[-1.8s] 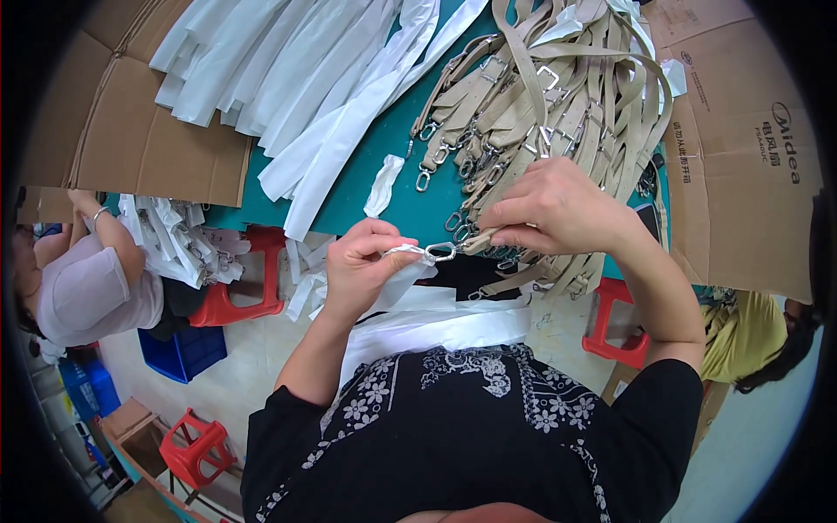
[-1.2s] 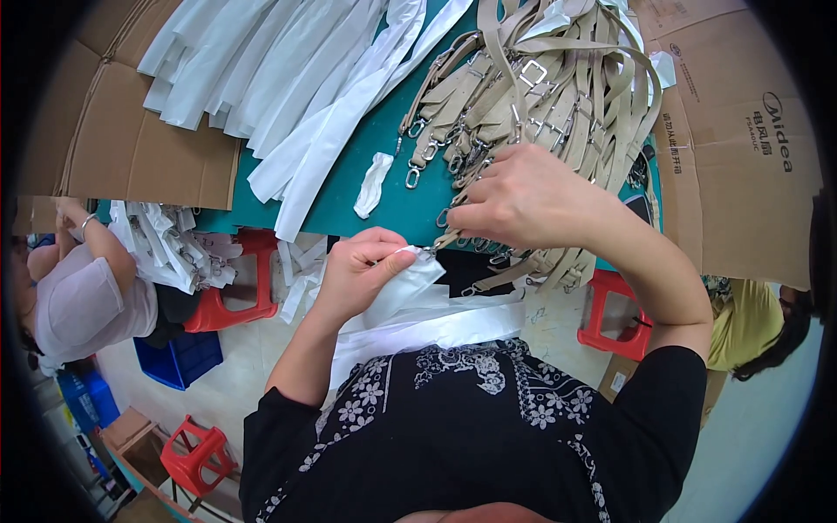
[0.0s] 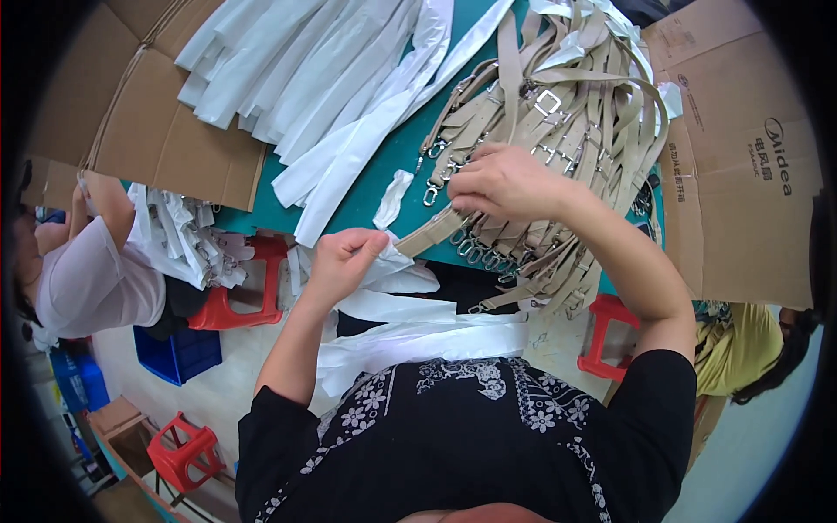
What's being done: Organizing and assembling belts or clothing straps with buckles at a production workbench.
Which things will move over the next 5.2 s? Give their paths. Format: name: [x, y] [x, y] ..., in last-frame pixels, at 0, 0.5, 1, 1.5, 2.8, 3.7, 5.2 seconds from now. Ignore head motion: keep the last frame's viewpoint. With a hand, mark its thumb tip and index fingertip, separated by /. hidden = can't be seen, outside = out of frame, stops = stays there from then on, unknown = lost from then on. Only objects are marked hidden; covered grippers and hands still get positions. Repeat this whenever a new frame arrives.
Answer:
beige strap with metal clasps: [506, 118] [497, 122] [445, 117] [450, 137] [391, 221] [364, 245] hidden
white paper sleeve: [390, 271] [388, 279] [397, 278] [334, 281] [338, 281] [360, 279] [464, 328]
white paper sleeve: [392, 309] [392, 309] [392, 309] [392, 309] [392, 309] [392, 309] [398, 292]
left hand: [382, 239]/[385, 242] [382, 244]/[387, 239] [383, 244]/[388, 255] [311, 233]/[313, 242] [306, 237]/[311, 246] [336, 232]/[348, 239] [395, 280]/[387, 272]
right hand: [458, 210]/[466, 196] [406, 235]/[406, 209] [408, 259]/[397, 240] [410, 221]/[397, 185] [459, 192]/[477, 181] [388, 245]/[383, 223] [589, 329]/[593, 324]

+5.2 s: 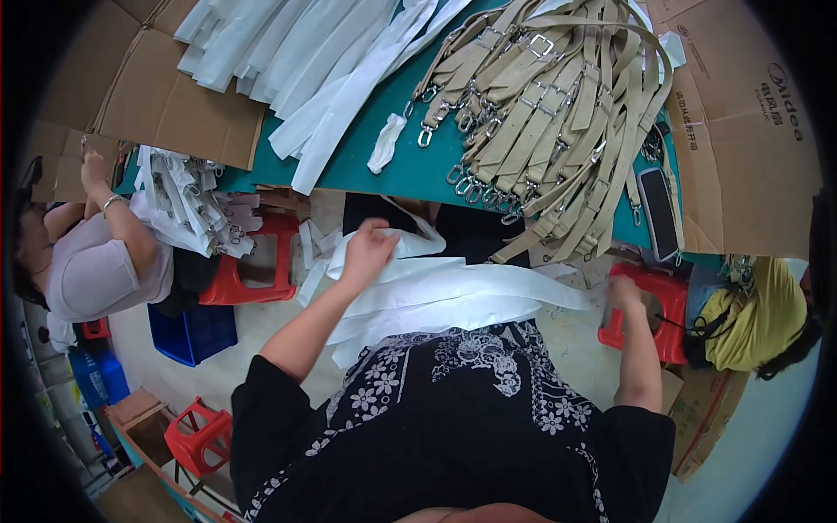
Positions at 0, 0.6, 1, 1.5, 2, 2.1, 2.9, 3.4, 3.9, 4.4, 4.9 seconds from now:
white paper sleeve: [399, 245] [400, 238] [397, 233] [377, 177] [342, 203] [351, 202] [379, 229] [380, 228] [397, 222] [404, 205] [414, 208]
beige strap with metal clasps: hidden hidden [460, 26] [460, 26] [470, 3] outside [460, 13] [458, 13] [456, 12] [456, 14] [465, 29]
left hand: [397, 235]/[389, 228] [408, 233]/[411, 227] [390, 146]/[369, 145] [379, 162]/[364, 137] [333, 167]/[342, 166] [349, 168]/[358, 169] [401, 204]/[393, 203] [402, 202]/[393, 203] [412, 205]/[405, 203] [410, 190]/[417, 176] [411, 211]/[421, 186]
right hand: [606, 292]/[611, 287] [423, 252]/[415, 239] [442, 231]/[437, 221] [401, 163]/[404, 168] [423, 72]/[419, 65] [416, 55]/[414, 47] [491, 164]/[484, 150] [487, 152]/[490, 139] [481, 161]/[476, 150] [446, 182]/[439, 161] [441, 188]/[426, 193]

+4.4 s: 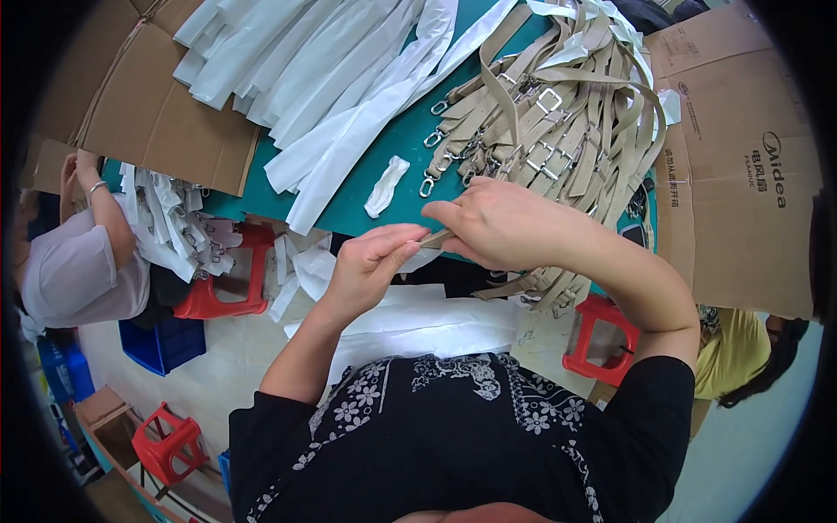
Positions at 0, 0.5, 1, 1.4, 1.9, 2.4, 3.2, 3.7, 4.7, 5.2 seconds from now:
white paper sleeve: [408, 261] [419, 267] [393, 254] [341, 262] [283, 266] [298, 288] [286, 288] [330, 267] [310, 290] [308, 268]
beige strap with metal clasps: [494, 81] [504, 105] [499, 99] [467, 94] [464, 96] [474, 109] [415, 214] [477, 169] [386, 200] [361, 190]
left hand: [415, 248]/[423, 233] [415, 269]/[429, 249] [390, 238]/[390, 230] [334, 243]/[332, 251] [339, 238]/[347, 231] [375, 248]/[380, 244] [331, 241]/[340, 243] [325, 240]/[327, 247] [311, 229]/[325, 225] [309, 205]/[320, 209]
right hand: [453, 247]/[447, 224] [451, 257]/[433, 256] [433, 248]/[403, 199] [457, 179]/[440, 151] [464, 224]/[461, 207] [436, 226]/[455, 219] [404, 230]/[421, 213] [359, 270]/[380, 240] [415, 146]/[532, 123] [503, 125]/[559, 95]

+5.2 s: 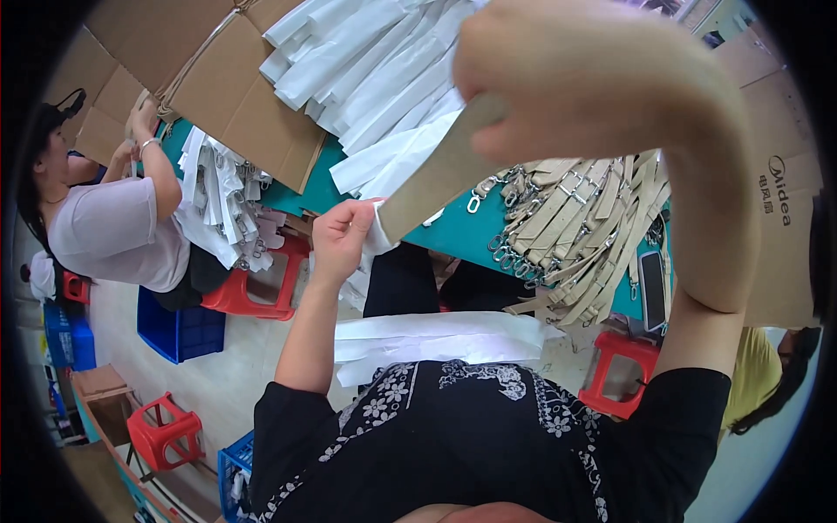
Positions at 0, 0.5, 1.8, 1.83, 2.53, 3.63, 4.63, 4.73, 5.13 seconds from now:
white paper sleeve: [362, 261] [379, 251] [356, 275] [355, 277] [404, 242] [378, 265] [434, 317] [447, 332] [478, 365]
beige strap with metal clasps: [438, 177] [454, 191] [426, 224] [431, 213] [453, 234] [432, 267] hidden hidden hidden
left hand: [370, 206]/[377, 212] [389, 212]/[399, 213] [361, 211]/[379, 221] [361, 209]/[380, 219] [413, 232]/[397, 240] [396, 275]/[389, 283] [441, 324]/[433, 300] [425, 325]/[425, 289] [348, 340]/[363, 317]
right hand: [539, 128]/[572, 113] [505, 165]/[505, 144] [473, 180]/[487, 160] [483, 171]/[497, 155] [458, 239]/[470, 240] [443, 272]/[466, 264] [458, 309]/[457, 307] [487, 332]/[486, 329] [634, 380]/[633, 383]

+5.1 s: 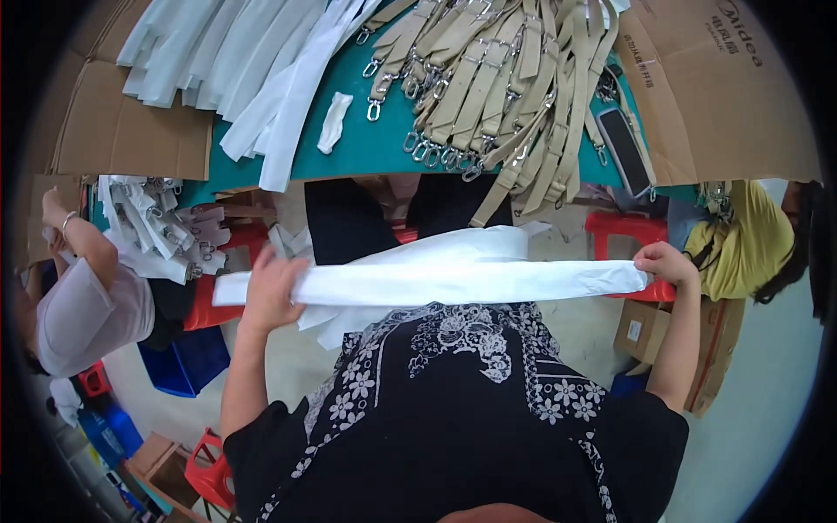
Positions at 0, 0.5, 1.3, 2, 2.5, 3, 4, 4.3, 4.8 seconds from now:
bundle of white sleeved straps: [438, 255] [422, 270] [435, 276] outside [305, 12] [273, 28] stops
left hand: [303, 296]/[308, 266] [369, 318]/[350, 266] [354, 317]/[359, 274] [229, 127]/[192, 50] [268, 43]/outside outside outside stops
right hand: [636, 265]/[635, 268] [516, 238]/[519, 223] [533, 337]/[521, 327] unknown

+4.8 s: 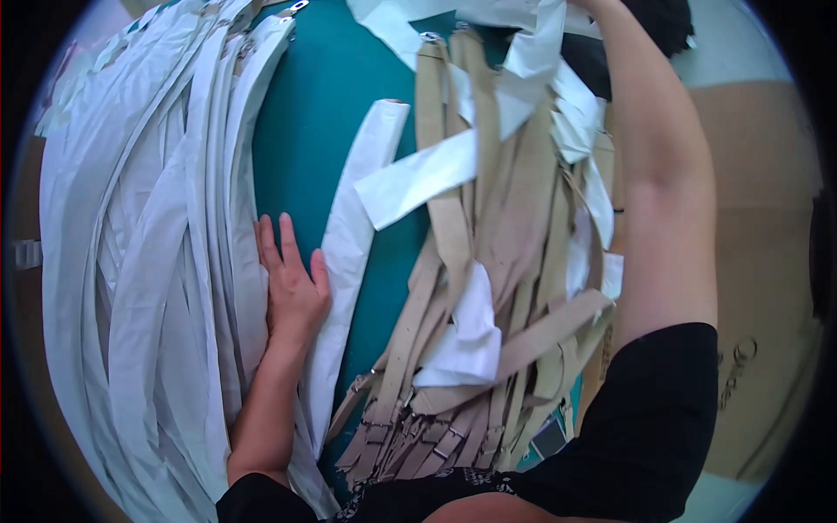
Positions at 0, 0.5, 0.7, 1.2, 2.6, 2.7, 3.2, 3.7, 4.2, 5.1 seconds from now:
bunch of empty white paper sleeves: [504, 20] outside outside outside [540, 295] [542, 355] [522, 473] stops
white paper sleeve: hidden hidden hidden hidden [412, 449] [408, 449] [406, 496] outside outside [352, 520]
beige strap with metal clasps: hidden hidden hidden hidden hidden hidden hidden hidden [401, 488] outside
left hand: [312, 254]/[282, 216] [316, 211]/[296, 185] [295, 245]/[303, 249] [379, 475]/[367, 460] [319, 484]/[312, 482] [334, 487]/[324, 483] outside unknown

